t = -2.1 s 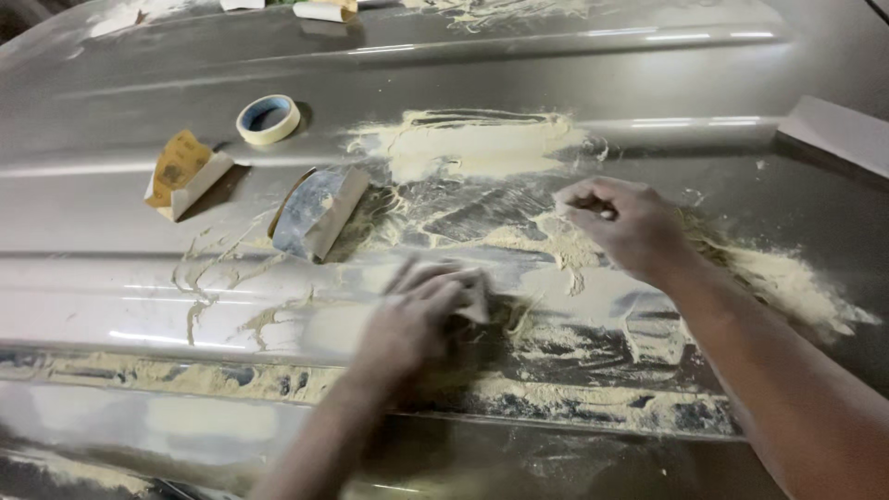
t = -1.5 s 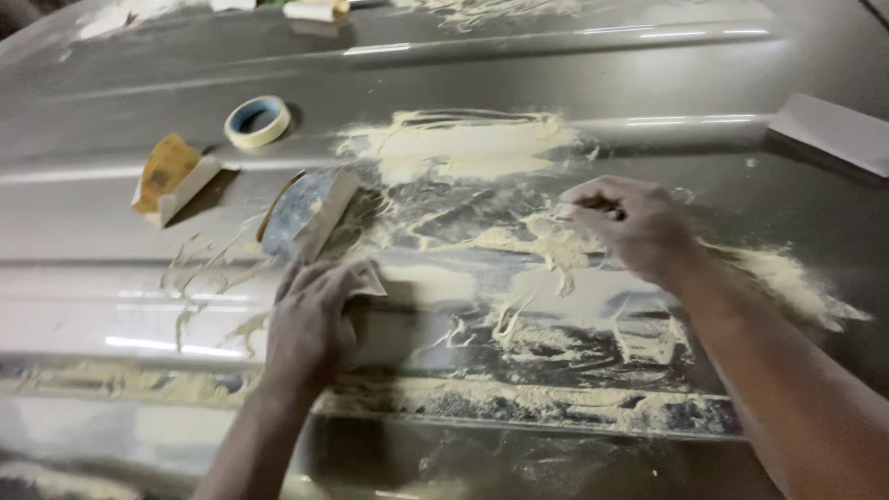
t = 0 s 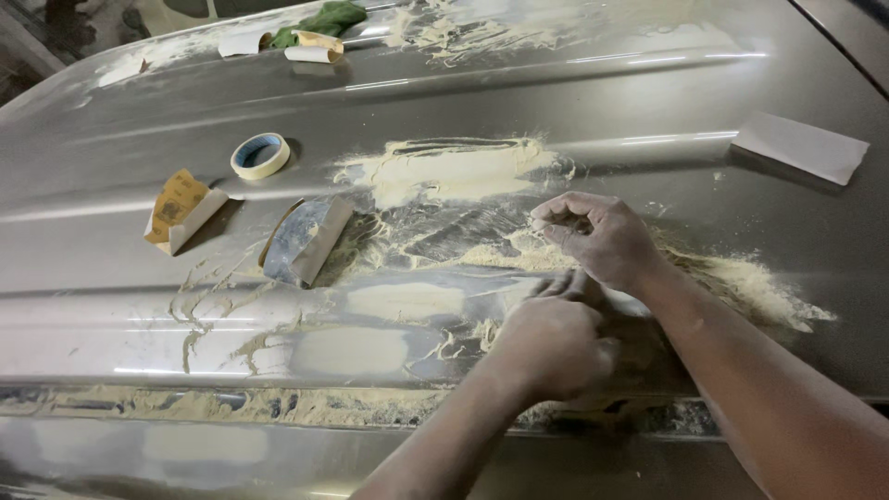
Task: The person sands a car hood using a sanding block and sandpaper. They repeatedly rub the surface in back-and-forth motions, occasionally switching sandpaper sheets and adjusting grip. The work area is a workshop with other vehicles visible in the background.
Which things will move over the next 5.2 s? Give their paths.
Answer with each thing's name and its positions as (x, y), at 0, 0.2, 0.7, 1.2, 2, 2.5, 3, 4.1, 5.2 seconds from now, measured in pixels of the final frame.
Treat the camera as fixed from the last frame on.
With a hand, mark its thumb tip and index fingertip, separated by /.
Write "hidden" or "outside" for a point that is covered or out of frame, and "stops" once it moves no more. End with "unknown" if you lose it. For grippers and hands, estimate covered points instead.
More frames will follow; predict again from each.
small folded white sandpaper: hidden hidden (489, 365) (527, 312) (587, 226) (575, 258) (533, 276) (556, 275) (651, 280)
left hand: (608, 345)/(591, 344) (648, 361)/(641, 353) (492, 330)/(482, 347) (555, 264)/(563, 255) (553, 262)/(523, 191) (524, 215)/(492, 174) (540, 221)/(509, 178) (547, 219)/(526, 187) (524, 214)/(509, 181)
right hand: (545, 231)/(541, 218) (557, 218)/(550, 208) (565, 211)/(558, 200) (562, 231)/(541, 226) (612, 230)/(636, 203) (654, 280)/(617, 269) (614, 273)/(578, 271) (616, 267)/(586, 260) (693, 297)/(694, 296)

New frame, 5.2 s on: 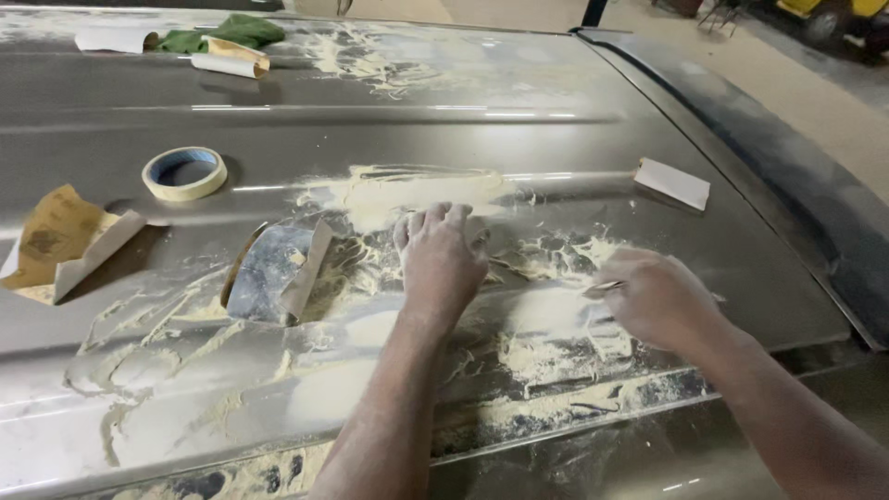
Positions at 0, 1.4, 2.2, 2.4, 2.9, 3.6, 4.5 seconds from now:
small folded white sandpaper: (604, 289) (584, 370) (589, 276) stops
blue-grey sanding block with sandpaper: (278, 271) (278, 271) (278, 271) (295, 248) (291, 250) (324, 207) (348, 188)
left hand: (481, 240)/(463, 210) (544, 305)/(542, 251) (323, 277)/(237, 218) (304, 273)/(250, 234) (303, 285)/(248, 239) (330, 235)/(310, 199) (341, 188)/(319, 188)
right hand: (610, 304)/(608, 304) (585, 375)/(575, 370) (447, 252)/(481, 207) (365, 267)/(401, 207) (441, 228)/(471, 182) (450, 256)/(455, 226) (433, 266)/(432, 245)

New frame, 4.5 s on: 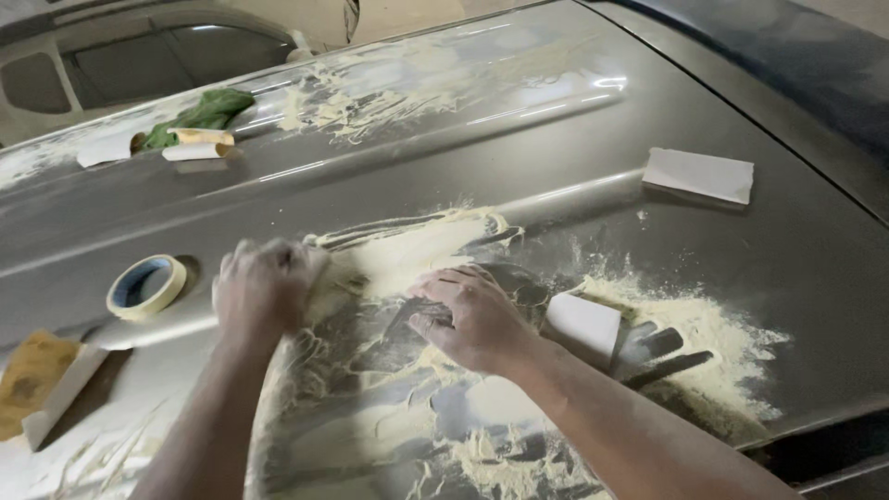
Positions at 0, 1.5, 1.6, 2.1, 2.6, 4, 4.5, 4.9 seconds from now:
blue-grey sanding block with sandpaper: (294, 269) (385, 265) (381, 234) (408, 220) (438, 241) (447, 251) (476, 242) (497, 239)
left hand: (316, 251)/(299, 253) (416, 237)/(391, 239) (413, 228)/(390, 230) (430, 208)/(409, 211) (454, 215)/(440, 219) (284, 263)/(275, 256) (317, 254)/(313, 251) (324, 246)/(320, 241)
right hand: (415, 324)/(415, 296) (491, 211)/(484, 223) (497, 204)/(490, 210) (489, 206)/(485, 210) (487, 209)/(481, 215) (451, 283)/(454, 226) (429, 234)/(455, 205) (453, 210)/(460, 187)

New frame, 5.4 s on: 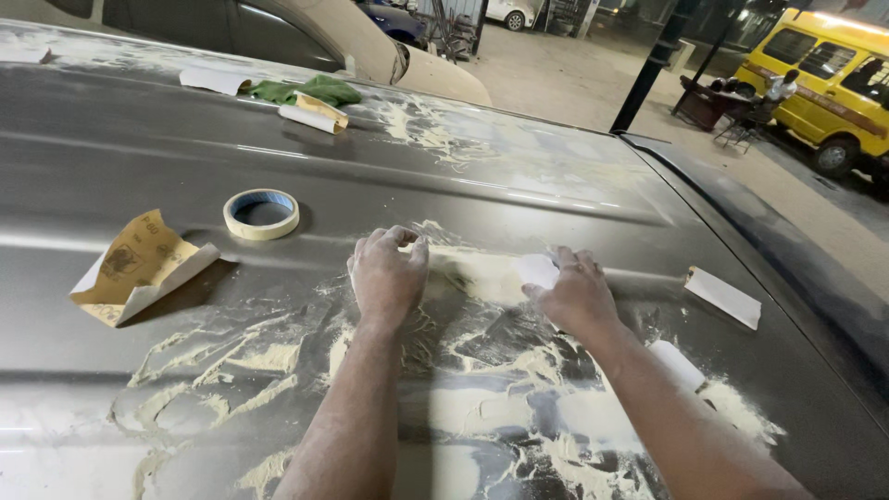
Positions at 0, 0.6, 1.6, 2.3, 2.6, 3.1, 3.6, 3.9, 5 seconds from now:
blue-grey sanding block with sandpaper: (546, 276) (540, 271) (542, 263) (559, 281) (561, 282) (576, 275) (573, 264) (558, 270) (572, 276)
right hand: (525, 289)/(558, 247) (519, 280)/(540, 264) (526, 252)/(534, 252) (540, 254)/(550, 257) (548, 255)/(551, 256) (556, 253)/(564, 252) (562, 259)/(570, 261) (544, 257)/(553, 257) (553, 264)/(559, 261)

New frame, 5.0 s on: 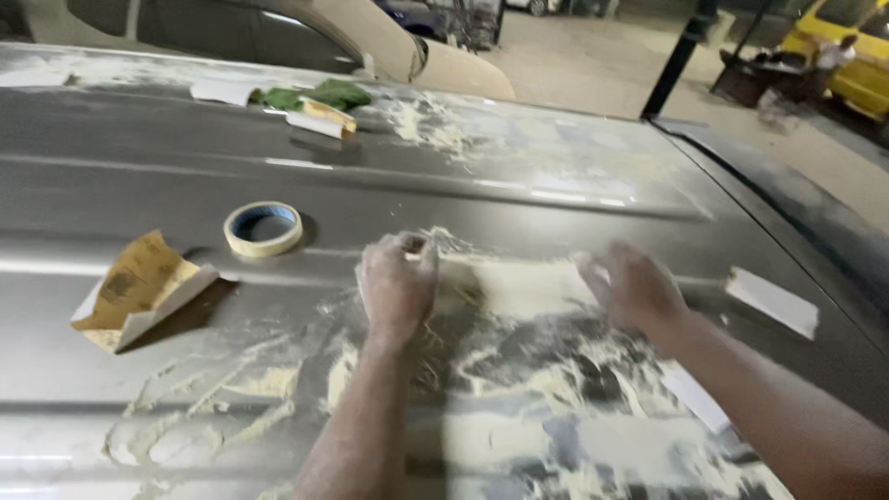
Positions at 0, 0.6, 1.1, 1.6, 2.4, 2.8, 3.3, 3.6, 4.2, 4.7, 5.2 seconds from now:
blue-grey sanding block with sandpaper: (597, 278) (604, 289) (586, 288) (566, 268) (561, 262) (557, 263) (568, 264) (570, 261) (574, 290) (569, 291) (546, 259)
left hand: (434, 241)/(425, 241) (439, 238)/(432, 238) (446, 238)/(436, 236) (447, 232)/(436, 234) (443, 230)/(433, 234) (449, 234)/(442, 234) stops
right hand: (576, 266)/(583, 261) (585, 275)/(589, 270) (553, 284)/(560, 271) (540, 268)/(556, 260) (534, 261)/(546, 251) (533, 267)/(548, 252) (547, 265)/(559, 256) (555, 268)/(565, 260) (551, 274)/(562, 261) (547, 283)/(553, 272) (532, 262)/(545, 255)

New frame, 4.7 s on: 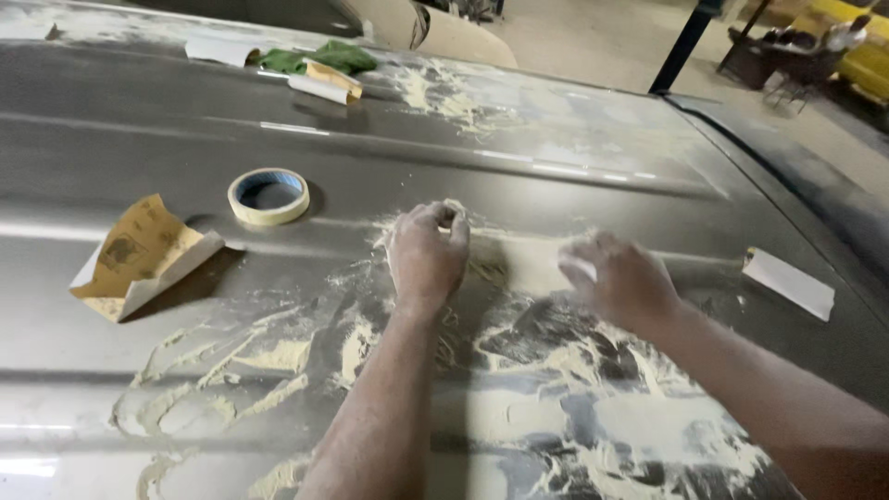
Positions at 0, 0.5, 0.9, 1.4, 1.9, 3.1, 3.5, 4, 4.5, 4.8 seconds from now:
blue-grey sanding block with sandpaper: (581, 267) (558, 234) (551, 231) (550, 243) (537, 273) (610, 254) (621, 246) (610, 247) (580, 240) (568, 244)
left hand: (464, 206)/(459, 205) (462, 207)/(456, 207) (463, 205)/(455, 205) (445, 196)/(438, 201) (393, 170)/(391, 174) (414, 180)/(410, 183) (419, 180)/(416, 183) (424, 180)/(420, 185) (445, 192)/(432, 182) (444, 155)/(420, 138)
right hand: (558, 259)/(564, 248) (544, 237)/(556, 230) (539, 238)/(550, 232) (529, 241)/(540, 231) (517, 255)/(525, 243) (579, 243)/(593, 234) (595, 242)/(608, 237) (589, 252)/(603, 247) (560, 228)/(572, 222) (556, 233)/(567, 229)

